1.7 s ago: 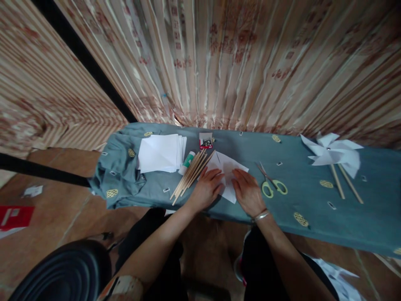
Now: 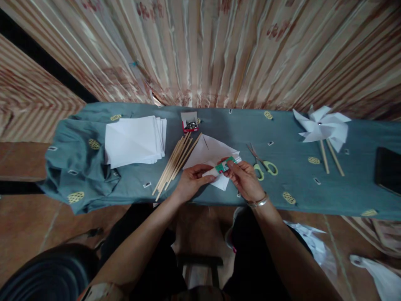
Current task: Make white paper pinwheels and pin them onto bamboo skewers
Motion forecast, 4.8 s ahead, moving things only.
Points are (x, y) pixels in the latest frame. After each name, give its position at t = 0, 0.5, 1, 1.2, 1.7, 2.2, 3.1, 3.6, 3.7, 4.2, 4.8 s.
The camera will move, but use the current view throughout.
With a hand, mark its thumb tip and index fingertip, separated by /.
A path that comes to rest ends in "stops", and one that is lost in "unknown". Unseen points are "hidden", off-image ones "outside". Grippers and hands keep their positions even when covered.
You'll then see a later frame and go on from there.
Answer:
green and white glue stick: (226, 165) (232, 153) (227, 153) (227, 153) (229, 153) (227, 157) (222, 162) (223, 162) (223, 163) (229, 160) (224, 167)
left hand: (217, 178)/(213, 170) (216, 185)/(224, 176) (218, 185)/(226, 179) (219, 186)/(227, 178) (220, 185)/(227, 178) (222, 184)/(227, 179) (224, 184)/(228, 180) stops
right hand: (228, 161)/(225, 162) (231, 148)/(231, 152) (225, 149)/(228, 153) (225, 149)/(228, 153) (229, 148)/(230, 153) (224, 156)/(229, 155) (221, 166)/(221, 157) (223, 166)/(222, 158) (223, 166)/(222, 158) (228, 164)/(231, 156) (223, 171)/(221, 165)

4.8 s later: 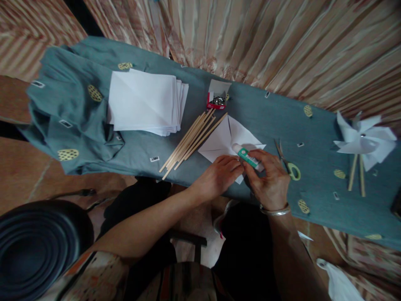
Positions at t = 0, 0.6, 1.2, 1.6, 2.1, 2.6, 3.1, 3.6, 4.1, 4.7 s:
green and white glue stick: (249, 158) (255, 151) (249, 156) (246, 155) (246, 153) (244, 150) (247, 150) (249, 153) (246, 152) (280, 142)
right hand: (246, 162)/(245, 155) (250, 156)/(256, 149) (244, 159)/(247, 152) (241, 159)/(245, 149) (240, 157)/(247, 148) (238, 153)/(246, 146) (241, 152)/(249, 146) (242, 154)/(250, 148) (239, 154)/(247, 148) (275, 144)/(280, 141)

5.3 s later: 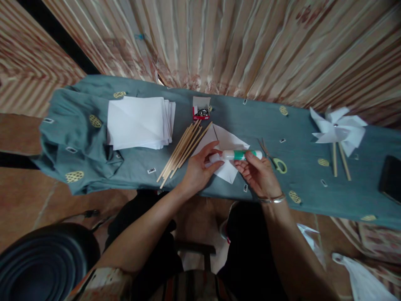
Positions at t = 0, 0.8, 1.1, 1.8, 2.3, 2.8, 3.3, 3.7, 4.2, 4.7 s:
green and white glue stick: (241, 156) (236, 162) (230, 165) (165, 149) stops
left hand: (223, 162)/(219, 142) (225, 172)/(227, 150) (222, 174)/(226, 155) (163, 157)/(162, 147) (161, 159)/(160, 150) (183, 166)/(185, 158) (216, 175)/(219, 171) (218, 176)/(219, 167) (217, 169)/(216, 169) (217, 170)/(220, 162)
right hand: (245, 152)/(243, 156) (240, 158)/(238, 160) (233, 161)/(231, 165) (237, 164)/(231, 162) (238, 164)/(234, 162) (241, 161)/(238, 158) (237, 169)/(226, 161) (235, 171)/(226, 161) (236, 164)/(228, 161) (228, 162)/(226, 164)

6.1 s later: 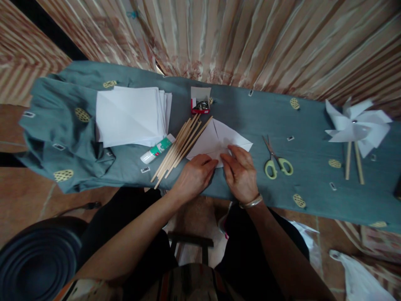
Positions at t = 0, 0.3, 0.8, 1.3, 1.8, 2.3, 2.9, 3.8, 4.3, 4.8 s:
left hand: (214, 168)/(217, 165) (213, 167)/(217, 165) (213, 167)/(217, 166) (213, 168)/(218, 164) (214, 169)/(217, 163) (217, 168)/(220, 160) (218, 168)/(220, 160) (218, 168)/(220, 161) (218, 168)/(221, 160) (218, 167)/(223, 155)
right hand: (225, 161)/(218, 156) (224, 161)/(217, 155) (224, 160)/(214, 153) (244, 145)/(243, 132) (242, 142)/(244, 133) (226, 132)/(225, 121) (219, 128)/(215, 122) (231, 145)/(226, 144) (228, 146)/(223, 146) (228, 147)/(221, 147)

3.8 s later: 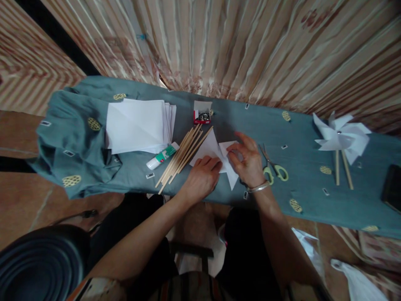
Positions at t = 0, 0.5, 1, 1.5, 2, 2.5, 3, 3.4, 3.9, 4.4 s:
left hand: (219, 174)/(221, 167) (219, 174)/(222, 167) (219, 173)/(223, 162) (219, 174)/(225, 162) (219, 173)/(224, 162) (219, 173)/(223, 162) (219, 172)/(220, 160) (193, 161)/(195, 150) (194, 160)/(200, 149) (201, 155)/(206, 151)
right hand: (231, 152)/(226, 152) (228, 153)/(223, 153) (228, 154)/(222, 154) (227, 155)/(222, 154) (223, 152)/(222, 152) (223, 154)/(222, 153) stops

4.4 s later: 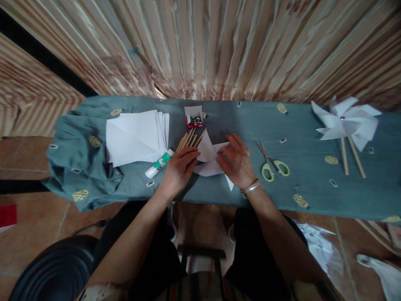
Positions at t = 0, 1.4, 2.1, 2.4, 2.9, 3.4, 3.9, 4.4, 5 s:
white paper square with diagonal cuts: (212, 156) (214, 156) (214, 156) (214, 156) (213, 156) (214, 155) (218, 157) (221, 157) (222, 157)
left hand: (196, 159)/(201, 154) (207, 159)/(213, 153) (209, 160)/(213, 155) (210, 159)/(213, 156) (210, 160)/(212, 159) (213, 161)/(216, 161) (211, 162)/(215, 161) (210, 163)/(217, 162) (213, 162)/(217, 163)
right hand: (219, 157)/(217, 155) (222, 156)/(217, 154) (220, 154)/(218, 155) (219, 155)/(217, 154) (218, 154)/(218, 153) (219, 154)/(217, 153) (236, 149)/(230, 147) (248, 156)/(244, 151) (239, 154)/(245, 150)

